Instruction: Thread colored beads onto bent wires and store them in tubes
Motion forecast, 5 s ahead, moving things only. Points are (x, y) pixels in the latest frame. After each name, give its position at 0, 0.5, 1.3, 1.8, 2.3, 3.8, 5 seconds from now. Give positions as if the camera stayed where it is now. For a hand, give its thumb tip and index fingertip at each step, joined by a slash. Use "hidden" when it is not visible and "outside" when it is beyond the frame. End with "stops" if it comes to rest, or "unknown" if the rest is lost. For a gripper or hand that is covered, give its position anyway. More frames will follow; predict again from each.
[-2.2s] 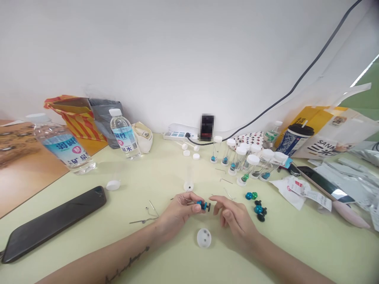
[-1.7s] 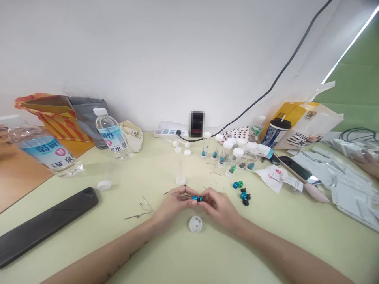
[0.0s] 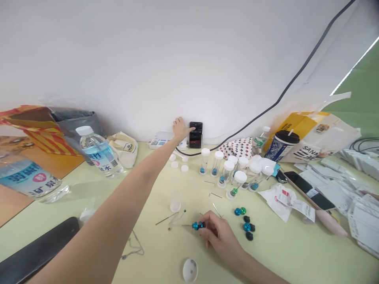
blue and black bead assembly on wire: (198, 226) (202, 221) (198, 244) (197, 247) (194, 245) stops
left hand: (196, 126)/(184, 121) (163, 136)/(160, 134) (196, 254)/(197, 245) (196, 254)/(197, 247) (193, 251)/(193, 243) stops
right hand: (202, 229)/(201, 229) (205, 224)/(205, 222) (203, 248)/(200, 241) (207, 253)/(201, 233) (217, 261)/(200, 239) (219, 259)/(200, 234) (217, 255)/(200, 236)

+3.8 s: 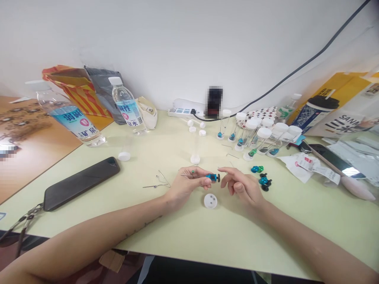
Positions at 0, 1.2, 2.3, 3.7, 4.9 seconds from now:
left hand: (213, 181)/(212, 178) (213, 180)/(212, 177) (215, 187)/(215, 183) (215, 187)/(215, 182) (202, 156)/(193, 140)
right hand: (237, 185)/(218, 173) (236, 183)/(218, 175) (220, 183)/(218, 188) (220, 180)/(220, 197) (240, 163)/(236, 162)

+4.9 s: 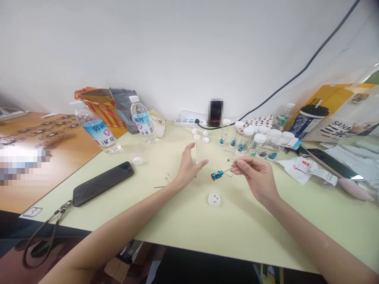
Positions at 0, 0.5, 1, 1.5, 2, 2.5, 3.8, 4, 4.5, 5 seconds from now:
blue and black bead assembly on wire: (217, 175) (229, 157) (220, 164) (213, 163) (208, 164) (203, 171) (194, 166) (192, 166) (199, 171) (203, 169)
clear tube with white base: (195, 155) (212, 163) (212, 164) (213, 162) (212, 163) (211, 169) (206, 161) (205, 163) (212, 168) (204, 158)
thin bent wire: (227, 173) (227, 173) (227, 173) (227, 173) (227, 173) hidden (232, 163) (230, 162) (230, 168) hidden
left hand: (206, 160)/(198, 146) (206, 169)/(213, 154) (206, 169)/(212, 154) (203, 167)/(209, 153) (206, 169)/(210, 157) (210, 174)/(212, 165) (206, 167)/(204, 161) (203, 167)/(203, 161) (211, 175)/(210, 167) (204, 163)/(206, 159)
right hand: (238, 163)/(235, 163) (256, 153)/(254, 153) (246, 158)/(243, 155) (238, 168)/(227, 163) (237, 168)/(226, 161) (232, 174)/(219, 168) (240, 169)/(235, 171) (241, 170)/(234, 170) (236, 168)/(232, 165) (247, 156)/(243, 154)

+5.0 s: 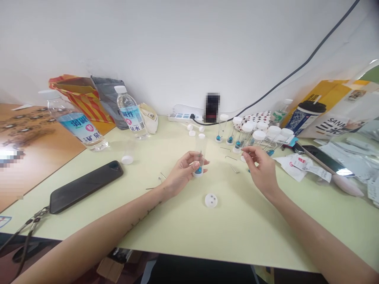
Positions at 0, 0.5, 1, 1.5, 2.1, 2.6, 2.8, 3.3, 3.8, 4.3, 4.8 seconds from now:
blue and black bead assembly on wire: (199, 169) (200, 172) hidden hidden (197, 176) (195, 178) (196, 179) (230, 169) (264, 159) stops
clear tube with white base: (200, 157) (202, 160) (207, 163) (212, 167) (215, 171) (214, 173) (214, 174) (225, 175) (270, 148) (271, 151) (271, 151)
white tube cap: hidden hidden (280, 160) (223, 178) (235, 165) (231, 167) (230, 169) (240, 165) (275, 133) (276, 133) (283, 139)
bent wire with small red bead: hidden hidden hidden hidden hidden hidden hidden (189, 172) (189, 172) (189, 172) (201, 172)
left hand: (200, 162)/(202, 158) (202, 163)/(205, 160) (208, 170)/(208, 162) (212, 176)/(212, 167) (213, 180)/(215, 171) (213, 181)/(214, 174) (212, 182)/(213, 175) (221, 188)/(223, 175) (204, 166)/(207, 163) (185, 159)/(185, 159) (195, 170)/(192, 173)
right hand: (245, 154)/(242, 152) (293, 162)/(297, 166) (279, 165)/(284, 169) (226, 188)/(222, 174) (233, 171)/(228, 159) (232, 172)/(225, 161) (230, 174)/(223, 163) (231, 176)/(233, 154) (275, 143)/(282, 130) (276, 145)/(286, 132) (231, 175)/(226, 171)

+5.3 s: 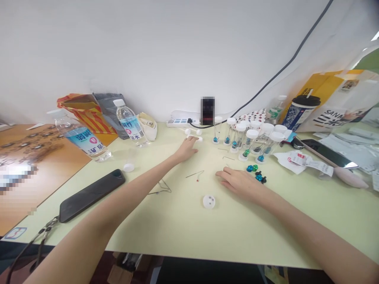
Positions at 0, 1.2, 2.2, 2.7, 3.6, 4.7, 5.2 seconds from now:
empty clear tube with white base: (198, 135) (186, 159) stops
empty clear tube with white base: (199, 128) (199, 128) (196, 138) (215, 145) hidden (190, 148) (190, 148)
blue bead: (250, 168) (250, 168) (250, 168) (250, 168) (250, 168) (243, 163) (231, 176)
left hand: (196, 150)/(199, 141) (194, 141)/(195, 140) (203, 132)/(196, 130) (215, 140)/(206, 142) (200, 157)/(196, 147) (177, 162)/(173, 151) (197, 181)/(195, 183)
right hand: (223, 182)/(218, 177) (223, 182)/(218, 177) (223, 181)/(218, 177) (222, 181)/(218, 177) (223, 181)/(217, 175) (245, 163)/(243, 164) (232, 178)/(231, 178)

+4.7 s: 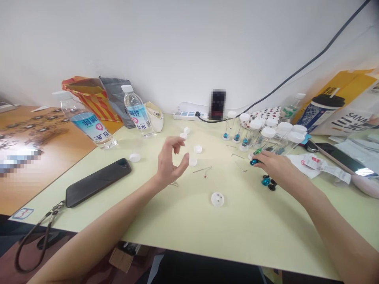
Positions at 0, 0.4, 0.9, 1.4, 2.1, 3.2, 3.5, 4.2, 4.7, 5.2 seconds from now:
blue bead: (253, 162) (240, 174) (227, 183) stops
bent wire with small red bead: (203, 170) (203, 170) (203, 170) (203, 170) (207, 170) (223, 170) (225, 172) (225, 176) stops
left hand: (187, 155)/(185, 143) (206, 176)/(204, 178) (197, 167)/(195, 168) (190, 156)/(190, 155) (201, 173)/(197, 173) (227, 173)/(223, 175) (229, 175)/(226, 177) (222, 175)/(228, 180) stops
right hand: (256, 162)/(253, 163) (242, 176)/(240, 176) (240, 171)/(235, 166) (247, 167)/(237, 166) (254, 164)/(251, 167) (253, 164)/(248, 163) (255, 162)/(250, 164) (253, 166)/(249, 168) stops

